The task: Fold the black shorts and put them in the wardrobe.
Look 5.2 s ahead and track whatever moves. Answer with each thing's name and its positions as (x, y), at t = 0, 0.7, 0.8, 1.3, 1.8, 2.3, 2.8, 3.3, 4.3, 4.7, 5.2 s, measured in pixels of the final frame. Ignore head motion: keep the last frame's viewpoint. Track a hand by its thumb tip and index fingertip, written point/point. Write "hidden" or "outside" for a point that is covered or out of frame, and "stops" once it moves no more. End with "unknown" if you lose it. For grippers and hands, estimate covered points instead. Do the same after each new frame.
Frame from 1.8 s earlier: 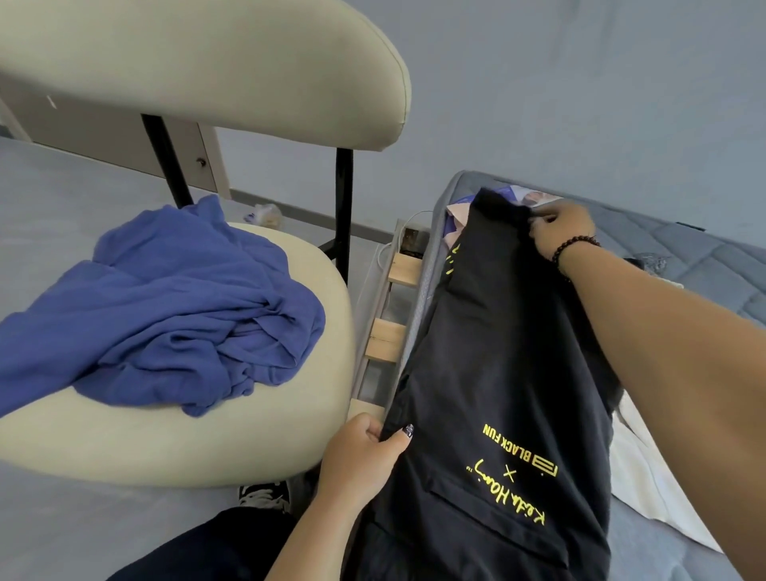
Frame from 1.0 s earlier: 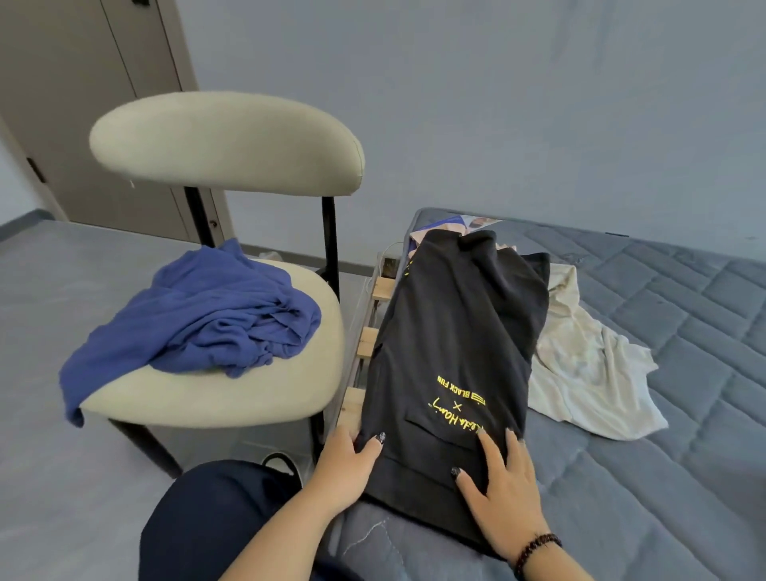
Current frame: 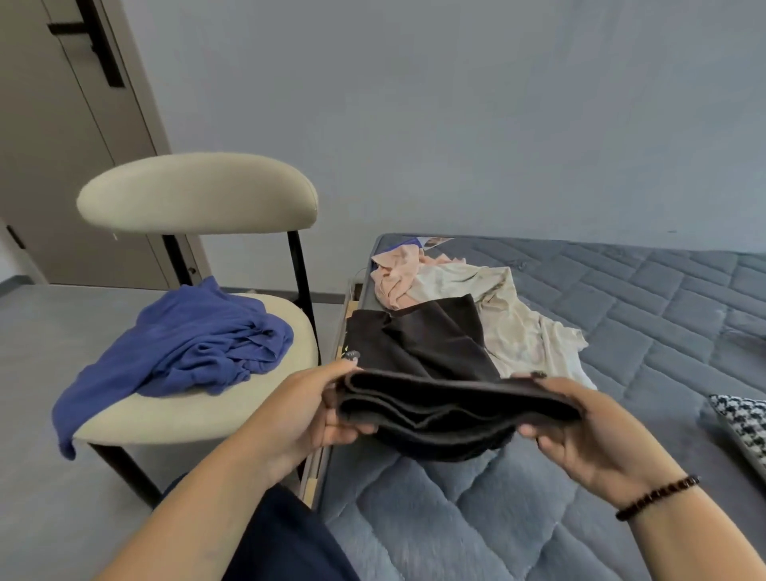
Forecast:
black shorts with yellow lettering: (431, 383) (412, 376) (409, 377) (411, 382) (390, 351) (262, 333) (107, 315) outside hidden hidden hidden
left hand: (356, 363)/(379, 386) (370, 368)/(346, 351) (369, 361)/(352, 353) (372, 340)/(367, 353) (336, 321)/(332, 315) (149, 304)/(141, 295) outside outside unknown
right hand: (527, 384)/(502, 386) (433, 357)/(476, 344) (433, 351)/(480, 339) (436, 346)/(457, 340) (422, 315)/(428, 305) (282, 270)/(297, 245) (105, 246)/(120, 224) outside unknown

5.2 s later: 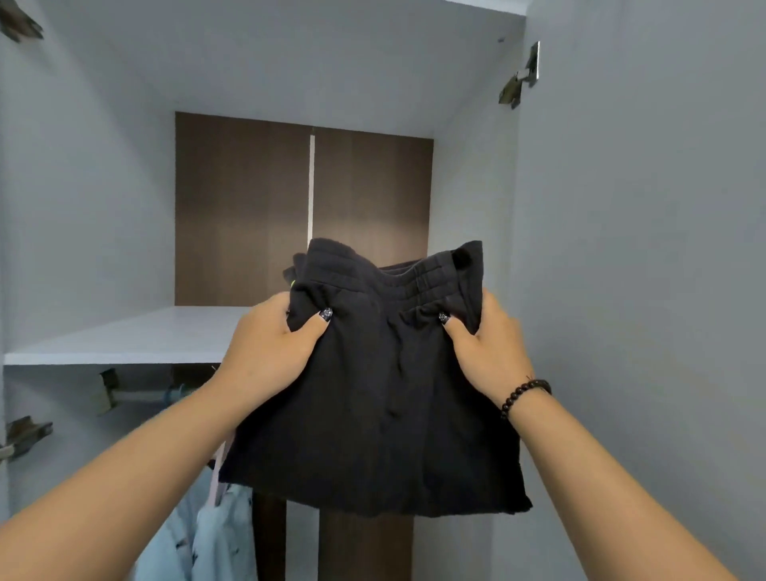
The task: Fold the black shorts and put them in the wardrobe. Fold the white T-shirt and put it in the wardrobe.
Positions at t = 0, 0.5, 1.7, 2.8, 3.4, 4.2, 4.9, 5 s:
black shorts with yellow lettering: (381, 389) (389, 329) (407, 324) (410, 319) (410, 319) hidden hidden hidden
left hand: (324, 307)/(316, 321) (340, 270)/(328, 283) (388, 321)/(382, 316) (459, 538)/(470, 492) unknown
right hand: (444, 312)/(453, 297) (426, 267)/(432, 260) (409, 321)/(410, 316) (489, 522)/(491, 486) unknown

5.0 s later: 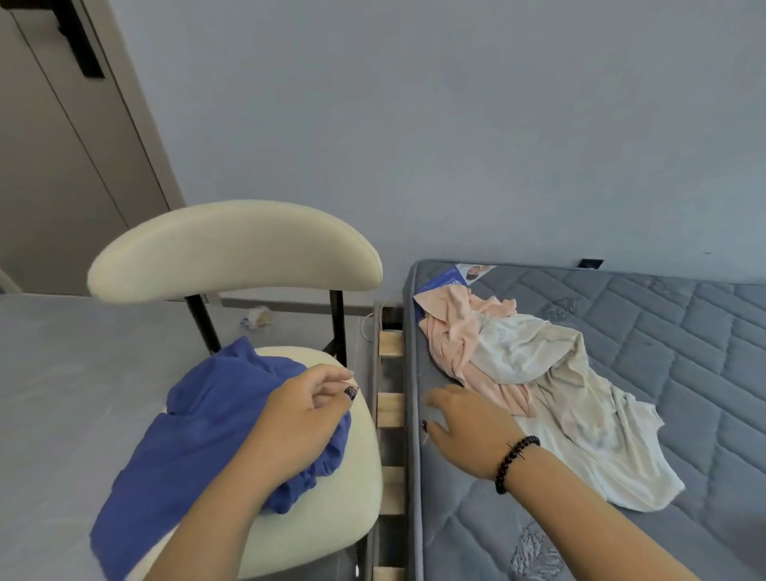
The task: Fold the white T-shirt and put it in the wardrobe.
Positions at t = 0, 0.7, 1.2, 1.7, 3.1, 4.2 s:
white T-shirt with lettering: (580, 401) (580, 401) (583, 408) (594, 469) (636, 543) outside
left hand: (348, 394)/(357, 378) (578, 530)/(591, 516) (568, 512)/(575, 496) (631, 474)/(644, 458) outside unknown
right hand: (426, 409)/(425, 403) (581, 515)/(573, 470) (592, 463)/(585, 473) (664, 446)/(648, 447) outside unknown

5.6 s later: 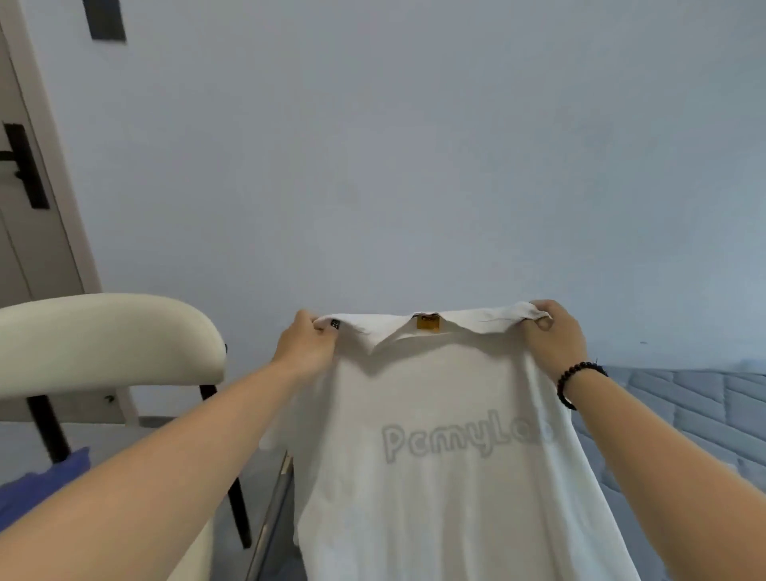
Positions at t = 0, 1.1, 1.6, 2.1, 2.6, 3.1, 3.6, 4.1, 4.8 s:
white T-shirt with lettering: (443, 491) outside outside outside outside outside outside outside outside
left hand: (327, 325)/(322, 329) outside outside outside outside outside outside outside outside
right hand: (523, 322)/(522, 308) outside outside outside outside outside outside outside outside

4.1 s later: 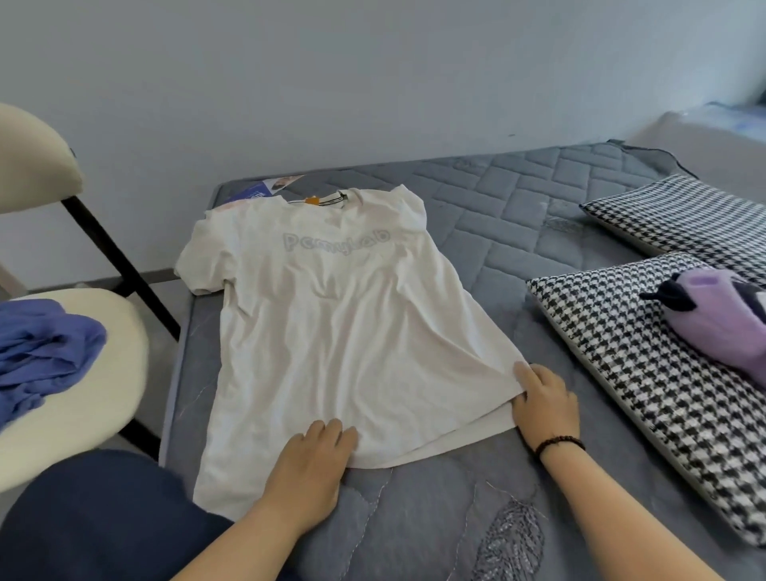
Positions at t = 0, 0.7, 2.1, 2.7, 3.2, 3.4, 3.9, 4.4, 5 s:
white T-shirt with lettering: (347, 329) (359, 334) (396, 328) (391, 321) (389, 322) (390, 329) (372, 340) (372, 340) (372, 326)
left hand: (310, 500)/(341, 458) (315, 501)/(335, 481) (196, 273)/(201, 272) (174, 255)/(189, 263) (246, 204)/(244, 187) (252, 254)/(259, 236) (268, 280)/(266, 256) (360, 223)/(365, 212) (418, 201)/(396, 205)
right hand: (526, 405)/(518, 378) (561, 431)/(556, 418) (244, 303)/(252, 274) (249, 310)/(259, 286) (251, 307)/(262, 284) (265, 296)/(273, 282) (338, 251)/(341, 237) (422, 221)/(429, 214) (425, 225)/(423, 235)

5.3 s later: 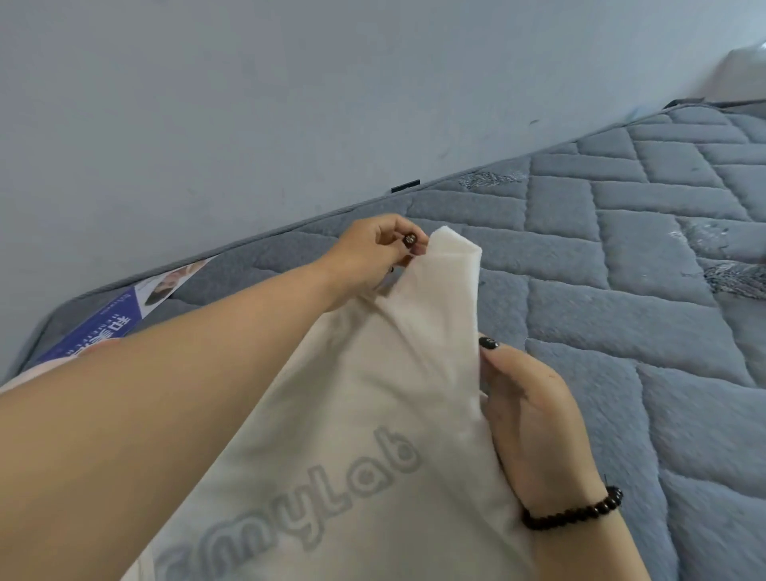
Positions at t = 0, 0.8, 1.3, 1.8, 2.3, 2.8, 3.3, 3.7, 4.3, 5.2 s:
white T-shirt with lettering: (365, 503) (379, 509) (394, 498) (321, 513) (308, 545) (314, 561) (319, 565) (331, 559) (366, 527) (361, 542)
left hand: (407, 247)/(424, 245) (428, 232)/(425, 230) (498, 271)/(495, 268) (392, 266)/(413, 283) (364, 330)/(364, 329) (358, 333)/(341, 341) (332, 329)/(321, 335) (115, 390)/(120, 367) (112, 422)/(118, 379) (75, 479)/(39, 469)
right hand: (464, 356)/(436, 343) (596, 343)/(622, 316) (597, 371)/(607, 352) (506, 407)/(464, 335) (400, 412)/(394, 367) (405, 458)/(419, 465) (368, 424)/(377, 353) (306, 443)/(318, 367) (335, 313)/(322, 264) (351, 382)/(347, 376)

